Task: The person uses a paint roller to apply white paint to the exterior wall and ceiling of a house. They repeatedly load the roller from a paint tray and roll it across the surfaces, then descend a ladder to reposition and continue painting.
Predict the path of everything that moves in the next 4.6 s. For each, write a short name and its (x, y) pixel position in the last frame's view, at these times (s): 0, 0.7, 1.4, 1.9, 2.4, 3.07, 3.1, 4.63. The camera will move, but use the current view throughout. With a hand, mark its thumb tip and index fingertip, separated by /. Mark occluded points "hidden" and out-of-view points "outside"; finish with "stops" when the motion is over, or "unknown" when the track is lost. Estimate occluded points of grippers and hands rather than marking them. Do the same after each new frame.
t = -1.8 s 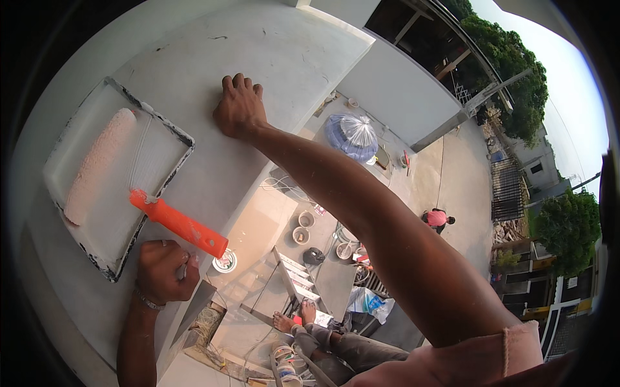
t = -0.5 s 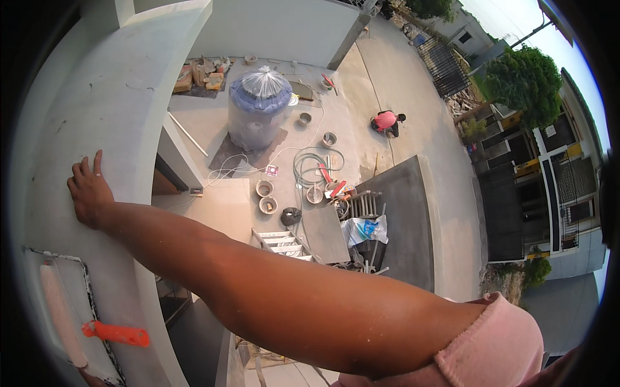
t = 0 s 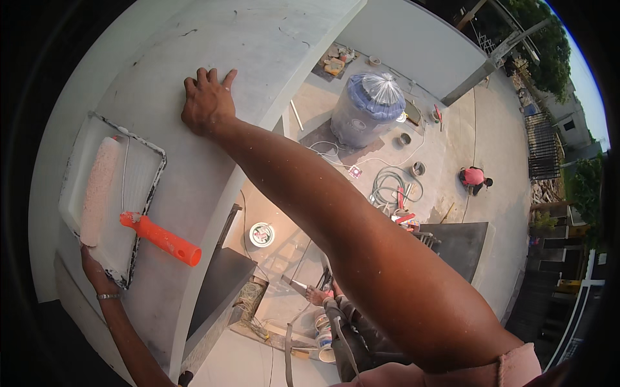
paint roller with orange handle: (102, 192) (102, 192) (102, 192) (102, 192) (102, 192) (102, 192) (102, 192) (96, 228)
paint tray coated in white paint: (114, 198) (118, 200) (119, 206) (120, 178) (137, 153) (138, 154) (139, 153) (119, 170)
left hand: (81, 241)/(91, 234) (82, 235)/(93, 227) (81, 231)/(91, 218) (92, 215)/(106, 198) (108, 192)/(116, 185) (119, 193)/(120, 190) (121, 193)/(120, 190) (101, 210)/(106, 196)
right hand: (194, 99)/(197, 86) (228, 68)/(227, 54) (203, 93)/(205, 67) (209, 113)/(209, 94) (210, 120)/(208, 101) (210, 125)/(208, 106) (210, 124)/(209, 107) (169, 205)/(207, 206)

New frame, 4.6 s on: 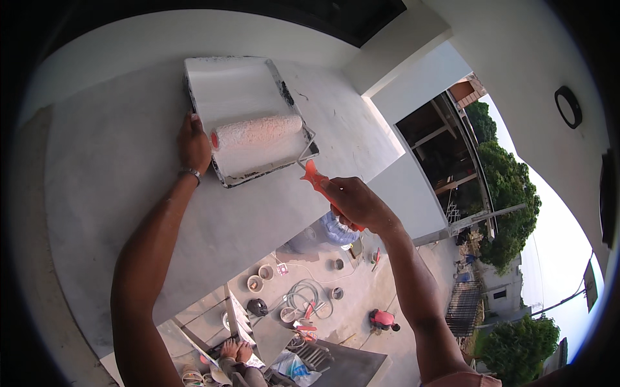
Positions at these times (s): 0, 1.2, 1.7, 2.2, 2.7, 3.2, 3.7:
paint roller with orange handle: (260, 131) (359, 201) (352, 218) (347, 206) (281, 124) (296, 123) (339, 87)
paint tray coated in white paint: (248, 116) hidden hidden hidden (260, 111) (251, 112) (244, 113)
left hand: (193, 114)/(197, 112) (202, 93)/(199, 98) unknown
right hand: (326, 181)/(328, 200) (325, 164)/(346, 194) (320, 173)/(341, 205) (327, 182)/(341, 206) (340, 176)/(340, 196) (326, 179)/(327, 199) (337, 195)/(326, 212)

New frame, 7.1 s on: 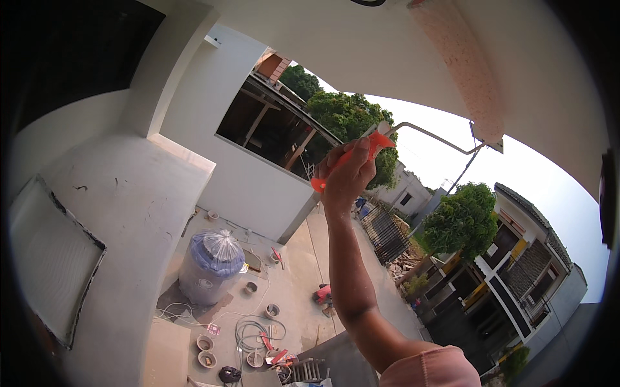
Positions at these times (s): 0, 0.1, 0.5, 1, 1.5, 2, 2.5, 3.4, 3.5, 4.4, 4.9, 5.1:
paint roller with orange handle: (470, 73) (464, 72) (401, 116) (432, 59) (406, 56) (394, 55) (380, 68) (421, 58) (425, 54) (359, 83) (440, 48) (466, 45)
right hand: (367, 139)/(345, 150) (366, 136)/(345, 146) (362, 131)/(344, 140) (341, 133)/(332, 139) (340, 135)/(332, 141) (342, 163)/(328, 168) (351, 228)/(332, 220) (367, 237)/(358, 230) (367, 237)/(358, 229) (347, 223)/(317, 236) (389, 186)/(343, 192) (399, 181)/(354, 194)

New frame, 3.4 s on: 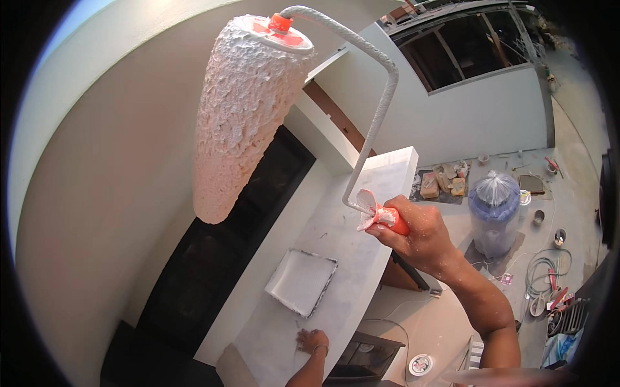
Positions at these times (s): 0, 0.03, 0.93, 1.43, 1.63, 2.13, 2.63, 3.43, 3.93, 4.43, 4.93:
paint roller with orange handle: (247, 111) (240, 116) (294, 129) (230, 85) (203, 84) (217, 84) (202, 73) (205, 71) (224, 80) (234, 93) (229, 81)
right hand: (367, 234)/(387, 218) (364, 235)/(385, 218) (381, 214)/(381, 226) (357, 181)/(349, 201) (352, 177)/(349, 203) (334, 177)/(338, 205) (336, 176)/(340, 205) (340, 172)/(340, 201) (340, 176)/(341, 203) (330, 180)/(337, 206) (331, 176)/(342, 203)

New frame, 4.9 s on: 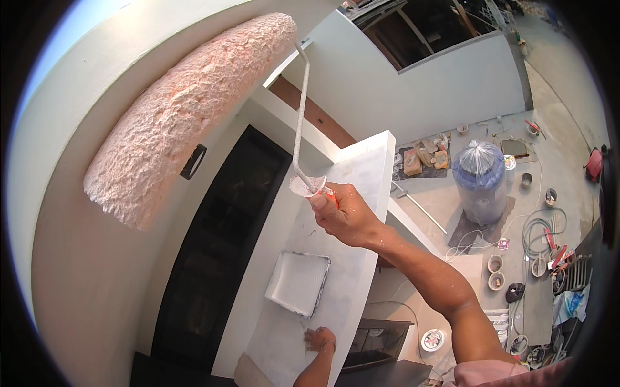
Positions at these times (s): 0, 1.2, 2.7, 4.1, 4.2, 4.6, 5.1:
paint roller with orange handle: (184, 111) (176, 149) (270, 34) (264, 29) stops
right hand: (304, 194)/(321, 216) (259, 210)/(274, 228) (350, 118)/(357, 152) (342, 103)/(361, 133) (344, 102)/(362, 133) (341, 104)/(361, 134) (337, 102)/(359, 132)

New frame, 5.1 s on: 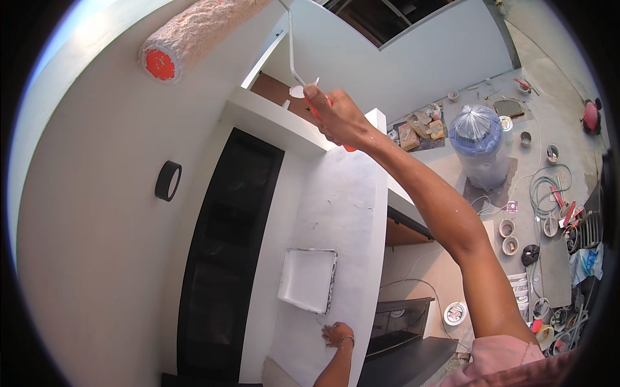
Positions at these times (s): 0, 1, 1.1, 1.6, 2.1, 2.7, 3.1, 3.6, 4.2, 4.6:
paint roller with orange handle: (207, 29) (194, 88) (195, 78) (274, 86) (193, 94) (205, 101) (205, 60) (210, 86) (224, 39) (283, 30)
right hand: (303, 88)/(336, 116) (263, 133)/(296, 150) (265, 126)/(295, 148) (273, 96)/(296, 124) (262, 126)/(290, 143) (261, 134)/(290, 147) (274, 104)/(299, 125) (264, 128)/(283, 146) (289, 90)/(305, 118) (357, 103)/(365, 128)

